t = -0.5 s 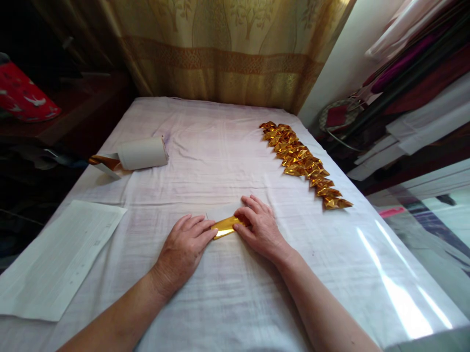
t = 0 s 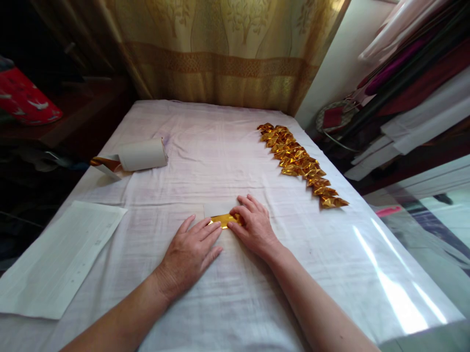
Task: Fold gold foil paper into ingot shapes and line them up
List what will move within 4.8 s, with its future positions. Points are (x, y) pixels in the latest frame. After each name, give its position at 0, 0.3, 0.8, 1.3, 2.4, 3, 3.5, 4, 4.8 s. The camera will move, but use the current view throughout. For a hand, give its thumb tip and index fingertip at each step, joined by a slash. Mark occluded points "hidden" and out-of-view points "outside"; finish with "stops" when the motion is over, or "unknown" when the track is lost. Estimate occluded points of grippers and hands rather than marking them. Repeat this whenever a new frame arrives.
gold foil paper piece: (223, 221) (223, 221) (217, 222) (224, 221) (218, 226) (221, 227) (221, 228) stops
left hand: (220, 245)/(224, 231) (216, 243)/(220, 232) (213, 242)/(220, 232) (211, 241)/(219, 232) (212, 236)/(213, 231) (214, 234)/(209, 237) (213, 234)/(208, 235) (212, 233)/(209, 234) (205, 231)/(209, 231)
right hand: (230, 222)/(230, 215) (238, 220)/(232, 214) (226, 239)/(215, 221) (246, 245)/(237, 224) (219, 233)/(215, 234) (222, 233)/(221, 238) (222, 231)/(223, 236) (219, 232)/(221, 236) (229, 236)/(225, 240)

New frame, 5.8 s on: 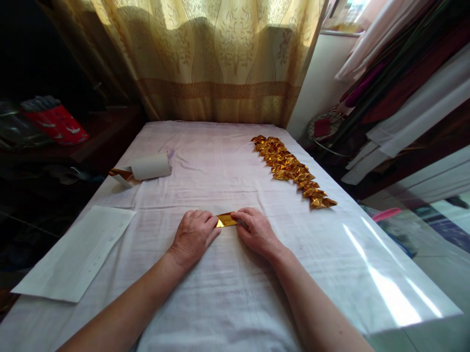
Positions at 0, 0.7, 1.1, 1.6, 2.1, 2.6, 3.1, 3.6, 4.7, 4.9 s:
gold foil paper piece: (225, 220) (217, 221) (213, 222) stops
left hand: (219, 228)/(217, 226) (207, 224)/(209, 224) (204, 226)/(206, 225) (211, 243)/(217, 225) (212, 246)/(215, 225) (212, 246)/(217, 225) (216, 247)/(217, 226) (216, 247)/(217, 226) (199, 230)/(208, 223) (198, 226)/(205, 220)
right hand: (241, 225)/(230, 217) (226, 227)/(220, 226) (224, 226)/(221, 227) (224, 227)/(221, 226) (222, 221)/(225, 225) (222, 218)/(226, 225) (224, 219)/(226, 224) (225, 220)/(224, 222) (216, 231)/(214, 225) (213, 234)/(216, 225)

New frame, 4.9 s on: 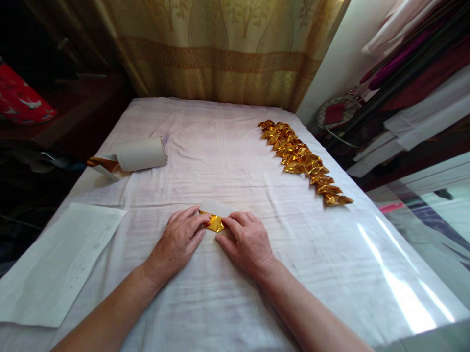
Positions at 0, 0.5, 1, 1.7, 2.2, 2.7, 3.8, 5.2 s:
gold foil paper piece: (215, 221) (216, 224) (219, 228) (220, 224) (218, 223) (220, 223) (216, 225) (230, 225)
left hand: (202, 227)/(209, 220) (207, 231)/(210, 224) (211, 233)/(212, 231) (208, 225)/(207, 224) (206, 225)/(205, 221) (206, 227)/(212, 222) (195, 234)/(197, 233) (229, 232)/(229, 227)
right hand: (219, 236)/(221, 225) (220, 230)/(224, 226) (228, 228)/(225, 228) (231, 222)/(230, 223) (230, 221)/(231, 224) (231, 220)/(225, 212) (225, 240)/(224, 217) (243, 241)/(239, 222)

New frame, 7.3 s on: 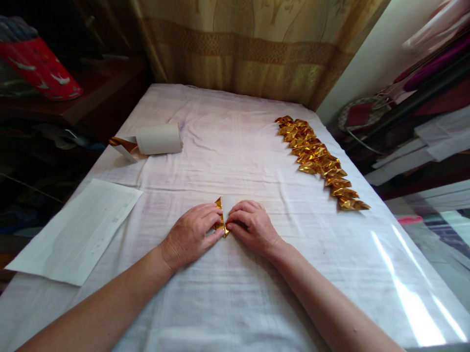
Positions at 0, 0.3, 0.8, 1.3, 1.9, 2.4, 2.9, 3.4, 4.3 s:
gold foil paper piece: (221, 218) (221, 217) (223, 217) (228, 216) (225, 211) (223, 209) (224, 208) (226, 210) (227, 210)
left hand: (223, 230)/(223, 226) (227, 231)/(221, 230) (226, 229)/(221, 230) (224, 234)/(226, 225) (213, 220)/(224, 219) (215, 224)/(220, 230) (213, 220)/(214, 223) (218, 224)/(215, 224) (219, 228)/(227, 225)
right hand: (228, 223)/(228, 223) (228, 224)/(228, 224) (232, 218)/(230, 220) (245, 201)/(233, 197) (250, 210)/(237, 204) (239, 203)/(230, 193) (243, 206)/(229, 192) (248, 214)/(230, 202) (237, 232)/(230, 224)

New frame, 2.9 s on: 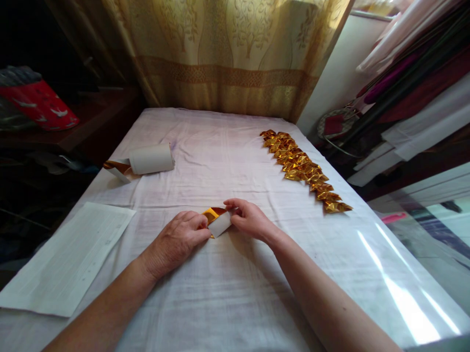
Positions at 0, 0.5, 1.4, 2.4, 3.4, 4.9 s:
left hand: (206, 234)/(208, 237) (211, 237)/(209, 238) (212, 241)/(221, 238) (217, 246)/(228, 236) (219, 246)/(230, 239) (208, 238)/(209, 233)
right hand: (235, 218)/(221, 205) (240, 225)/(222, 214) (230, 244)/(224, 237) (230, 229)/(225, 227) (231, 226)/(226, 227) (227, 241)/(222, 234)

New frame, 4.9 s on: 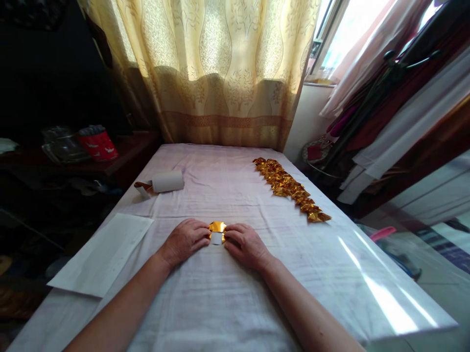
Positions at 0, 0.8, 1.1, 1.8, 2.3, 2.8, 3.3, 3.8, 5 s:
left hand: (210, 240)/(211, 237) (209, 234)/(206, 240) (211, 238)/(207, 237) (208, 241)/(208, 232) (206, 231)/(209, 220) (209, 231)/(208, 230) (210, 235)/(210, 237) (209, 230)/(208, 229) (209, 232)/(215, 229)
right hand: (226, 243)/(222, 237) (224, 244)/(224, 237) (222, 239)/(223, 236) (223, 239)/(224, 236) (222, 235)/(224, 235) (227, 233)/(221, 232) (229, 234)/(224, 236) (231, 229)/(229, 231) (224, 246)/(221, 227)

